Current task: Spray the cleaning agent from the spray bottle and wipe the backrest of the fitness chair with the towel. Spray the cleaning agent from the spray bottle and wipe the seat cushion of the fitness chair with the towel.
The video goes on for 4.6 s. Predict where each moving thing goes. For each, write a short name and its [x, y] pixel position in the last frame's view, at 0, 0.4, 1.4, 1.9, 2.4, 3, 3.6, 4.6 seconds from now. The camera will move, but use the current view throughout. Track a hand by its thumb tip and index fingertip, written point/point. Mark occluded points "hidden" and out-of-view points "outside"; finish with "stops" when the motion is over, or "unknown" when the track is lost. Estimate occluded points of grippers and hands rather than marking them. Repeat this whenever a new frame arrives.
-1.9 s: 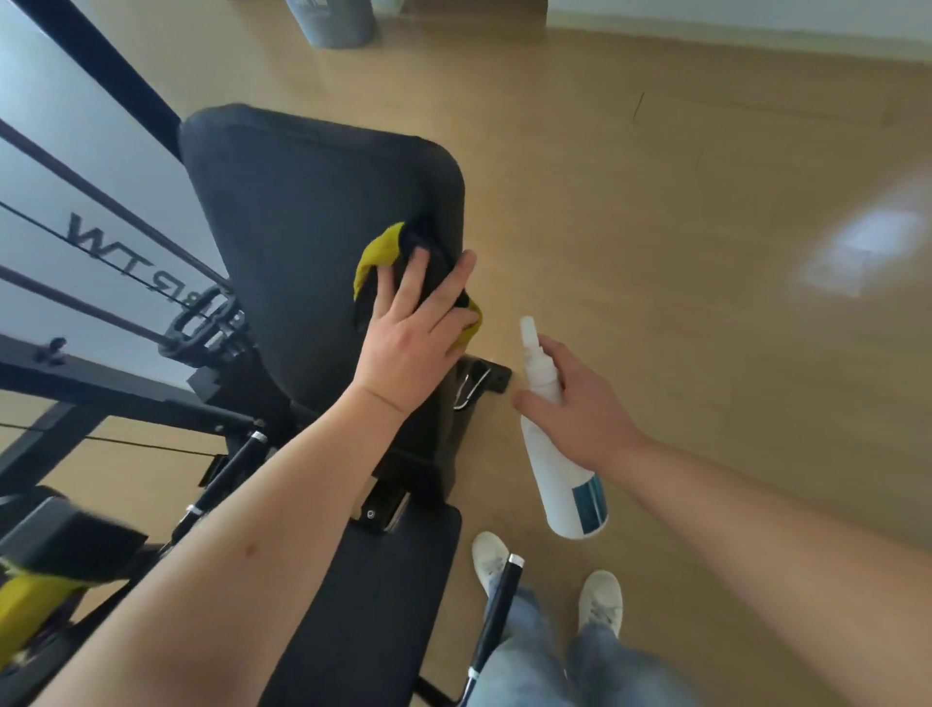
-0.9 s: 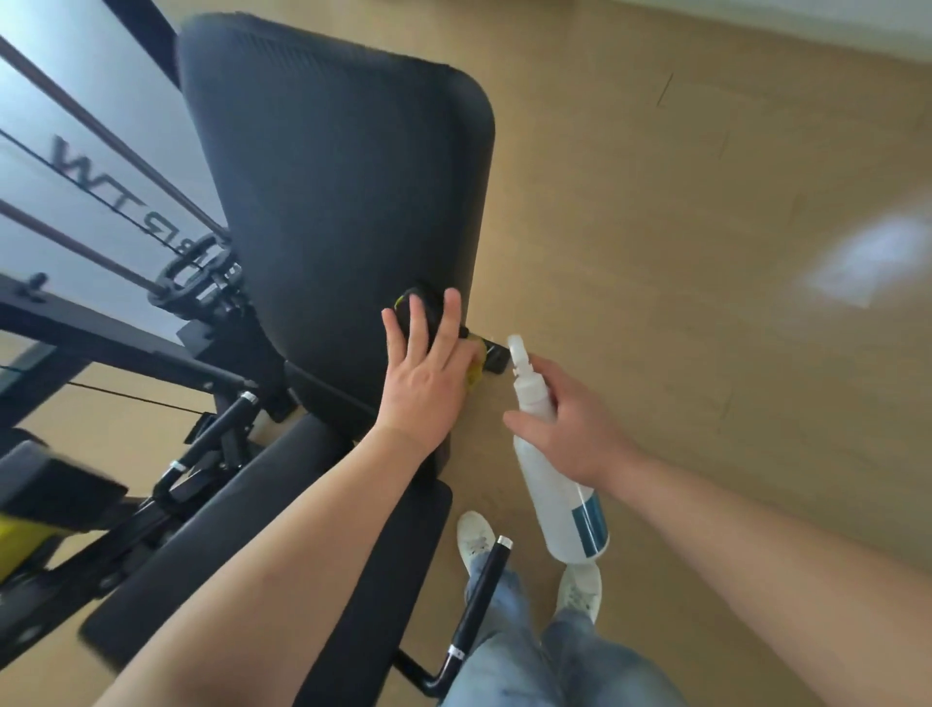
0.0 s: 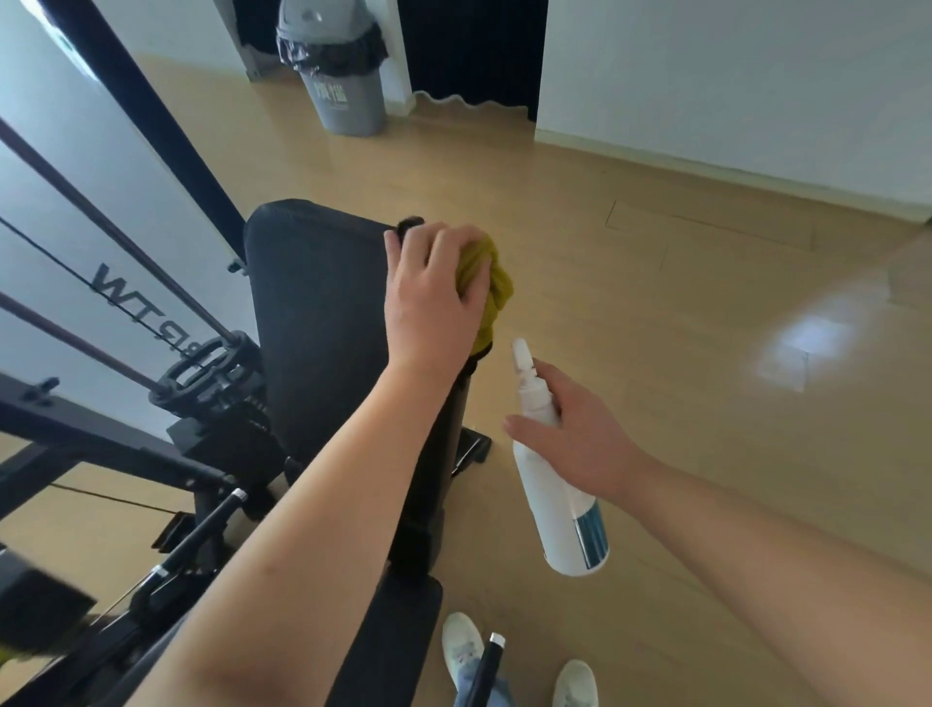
yellow and black towel: [484, 280] [470, 285] [329, 229] [257, 278] [272, 436] [298, 483] [316, 529] [301, 566]
white spray bottle: [556, 478] [544, 463] [405, 461] [379, 496] [361, 537] [367, 530] [412, 560] [392, 580]
left hand: [481, 258]/[468, 238] [473, 276]/[473, 256] [346, 241]/[338, 212] [272, 285]/[236, 257] [272, 437]/[261, 426] [335, 491]/[292, 465] [305, 531]/[260, 531] [283, 574]/[253, 574]
right hand: [506, 415]/[513, 358] [486, 408]/[485, 361] [350, 431]/[334, 381] [331, 462]/[322, 429] [319, 510]/[312, 476] [322, 506]/[317, 458] [351, 546]/[341, 516] [343, 556]/[352, 542]

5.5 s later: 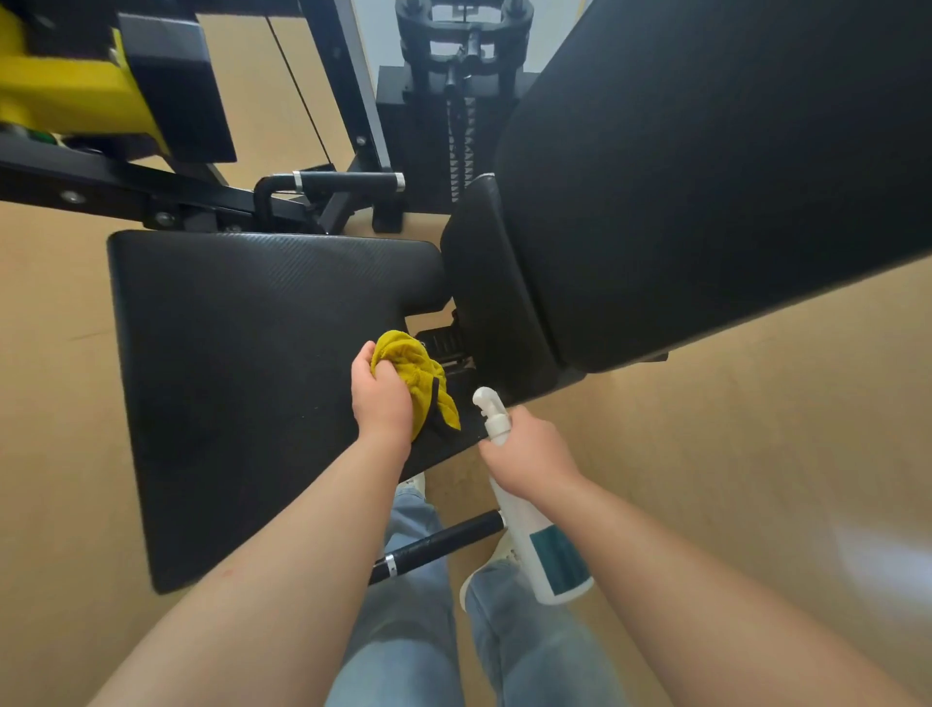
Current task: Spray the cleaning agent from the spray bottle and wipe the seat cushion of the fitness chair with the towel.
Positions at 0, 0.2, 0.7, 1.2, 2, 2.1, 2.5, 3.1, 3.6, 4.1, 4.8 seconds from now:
yellow and black towel: [417, 375] [411, 356] [389, 270] [405, 252] [484, 206] [499, 209] [501, 309] [476, 161] [526, 301] [526, 326] [461, 209]
white spray bottle: [534, 513] [510, 471] [461, 374] [451, 352] [516, 400] [516, 403] [544, 422] [517, 362] [582, 446] [593, 492] [489, 365]
left hand: [376, 361]/[365, 340] [372, 342]/[362, 322] [352, 253]/[344, 238] [370, 230]/[364, 217] [463, 169]/[460, 157] [500, 187]/[476, 187] [551, 331]/[526, 323] [488, 161]/[478, 164] [561, 327]/[550, 315] [552, 326]/[528, 323] [453, 190]/[442, 192]
right hand: [484, 437]/[504, 427] [474, 403]/[495, 393] [430, 307]/[449, 303] [428, 283]/[444, 280] [491, 316]/[499, 304] [488, 318]/[496, 306] [513, 334]/[520, 324] [501, 280]/[507, 267] [549, 359]/[555, 337] [543, 410]/[550, 368] [480, 286]/[491, 274]

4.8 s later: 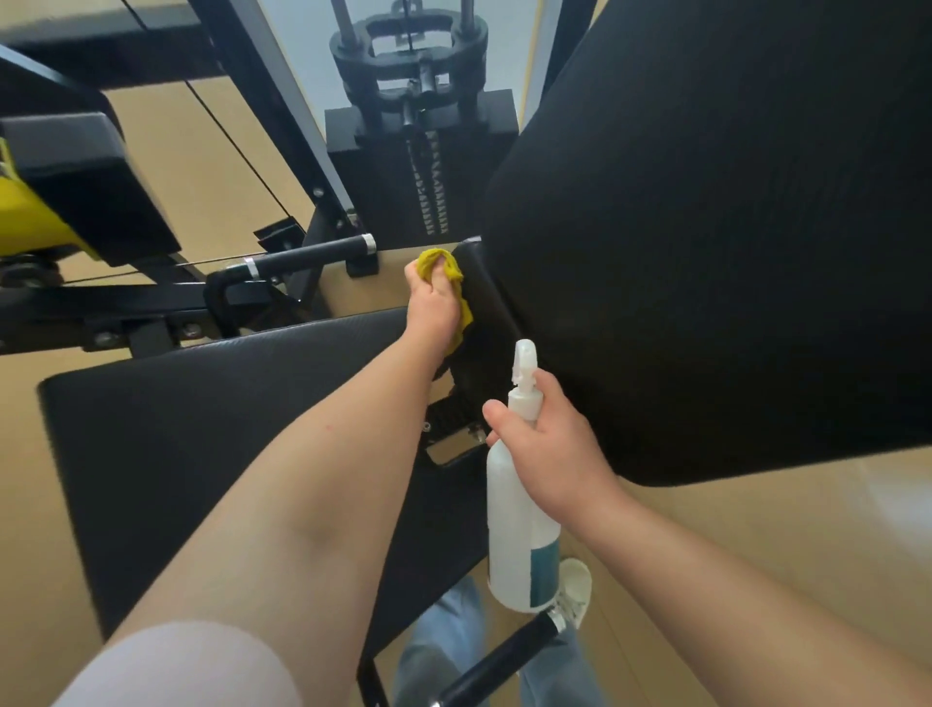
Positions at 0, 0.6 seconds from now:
yellow and black towel: [449, 277] [455, 324]
left hand: [436, 261]/[423, 259] [453, 316]/[430, 298]

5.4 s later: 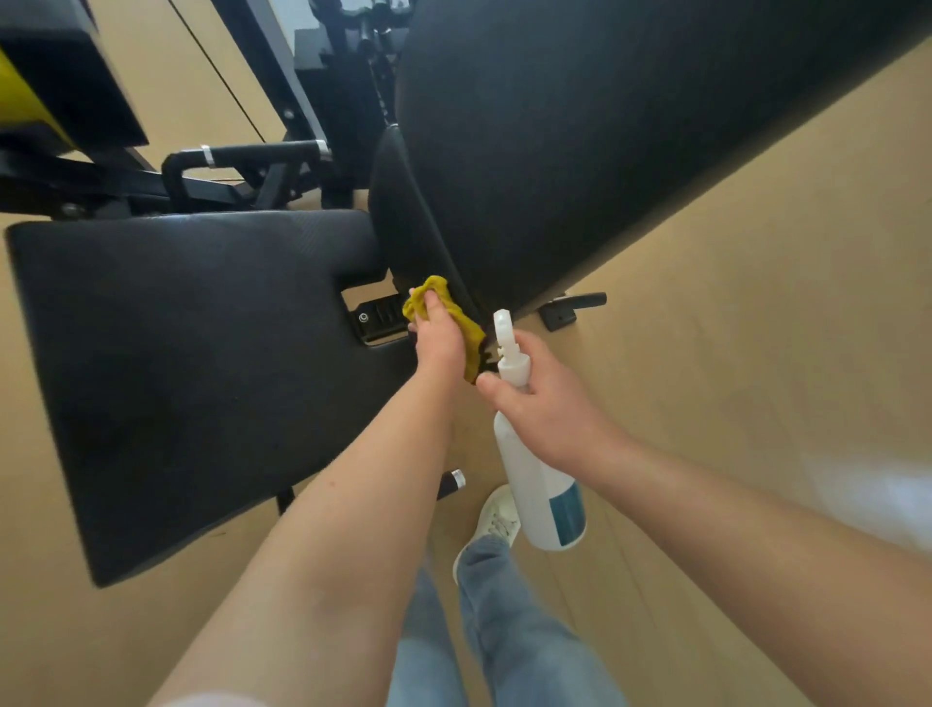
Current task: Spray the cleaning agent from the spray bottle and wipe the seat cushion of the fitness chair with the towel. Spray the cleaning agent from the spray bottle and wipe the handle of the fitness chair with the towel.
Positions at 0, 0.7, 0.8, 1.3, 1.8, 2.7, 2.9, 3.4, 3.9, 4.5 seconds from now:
yellow and black towel: [453, 315] [405, 430] [379, 456] [294, 550] [313, 509] [470, 475] [405, 501] [476, 467] [378, 514] [365, 518]
white spray bottle: [534, 452] [528, 542] [525, 565] [398, 580] [440, 544] [566, 533] [552, 537] [558, 512] [513, 542] [503, 546]
left hand: [425, 286]/[420, 309] [374, 387]/[407, 404] [342, 412]/[371, 423] [252, 509]/[267, 503] [317, 507]/[301, 469] [462, 489]/[482, 435] [389, 523]/[420, 461] [468, 477]/[471, 450] [383, 525]/[371, 490] [367, 541]/[352, 505]
right hand: [478, 370]/[490, 332] [452, 465]/[450, 410] [446, 497]/[439, 440] [399, 596]/[380, 551] [432, 552]/[438, 543] [499, 490]/[508, 489] [492, 497]/[497, 492] [497, 473]/[500, 468] [453, 505]/[455, 500] [444, 502]/[438, 493]

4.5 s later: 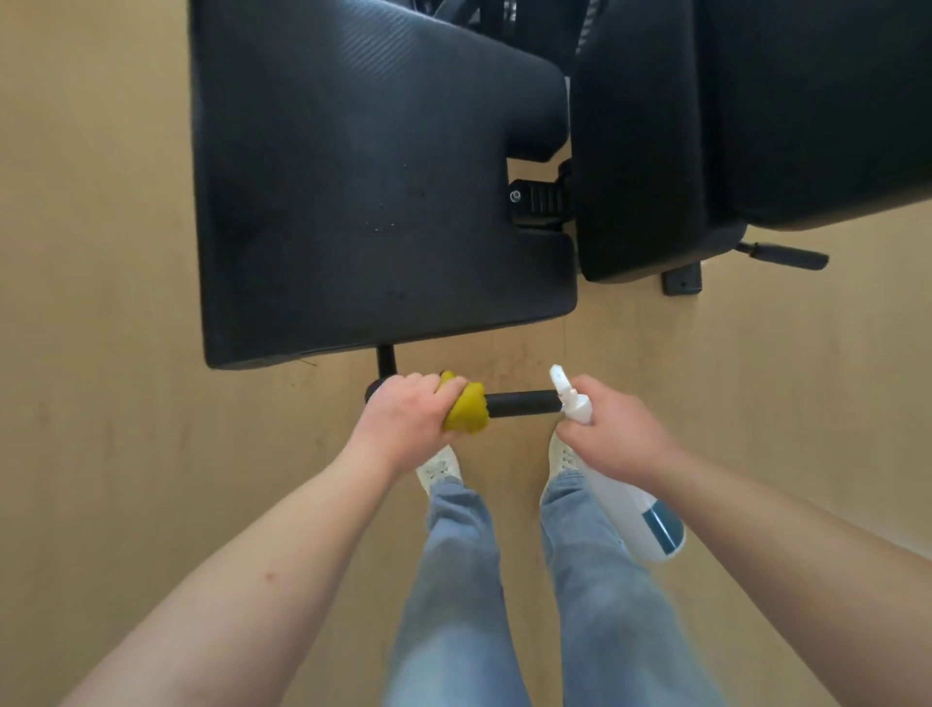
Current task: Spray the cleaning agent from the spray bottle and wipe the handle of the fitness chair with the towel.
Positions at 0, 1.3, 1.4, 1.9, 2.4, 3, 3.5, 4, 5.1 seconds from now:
yellow and black towel: [465, 404] [465, 108] [467, 70] outside outside outside outside outside outside
white spray bottle: [622, 485] [651, 219] [635, 184] [553, 4] outside [543, 8] [556, 20] [555, 25] outside
left hand: [461, 426]/[455, 386] [477, 155]/[438, 73] [489, 102]/[440, 27] outside outside outside outside outside outside
right hand: [566, 418]/[562, 407] [543, 124]/[542, 98] [520, 88]/[521, 60] outside outside outside outside outside outside

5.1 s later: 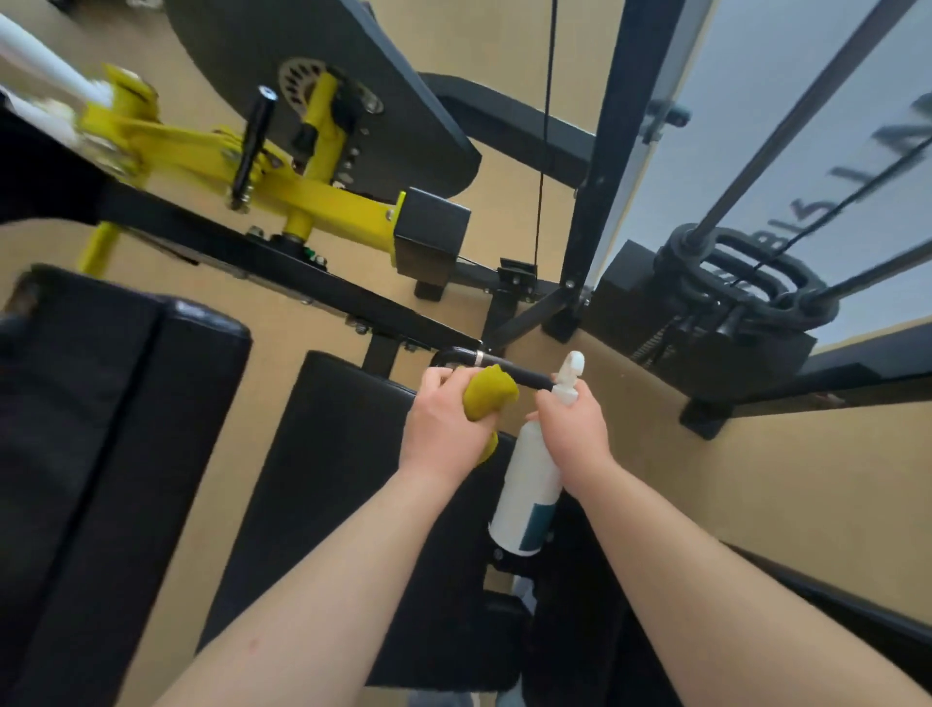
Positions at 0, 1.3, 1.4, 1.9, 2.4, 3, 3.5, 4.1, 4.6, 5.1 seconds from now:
yellow and black towel: [488, 395] outside outside outside outside hidden outside hidden outside outside
white spray bottle: [533, 469] outside outside outside outside outside outside outside outside outside
left hand: [501, 401]/[488, 370] outside unknown
right hand: [541, 397]/[543, 384] outside outside outside outside outside outside outside outside outside

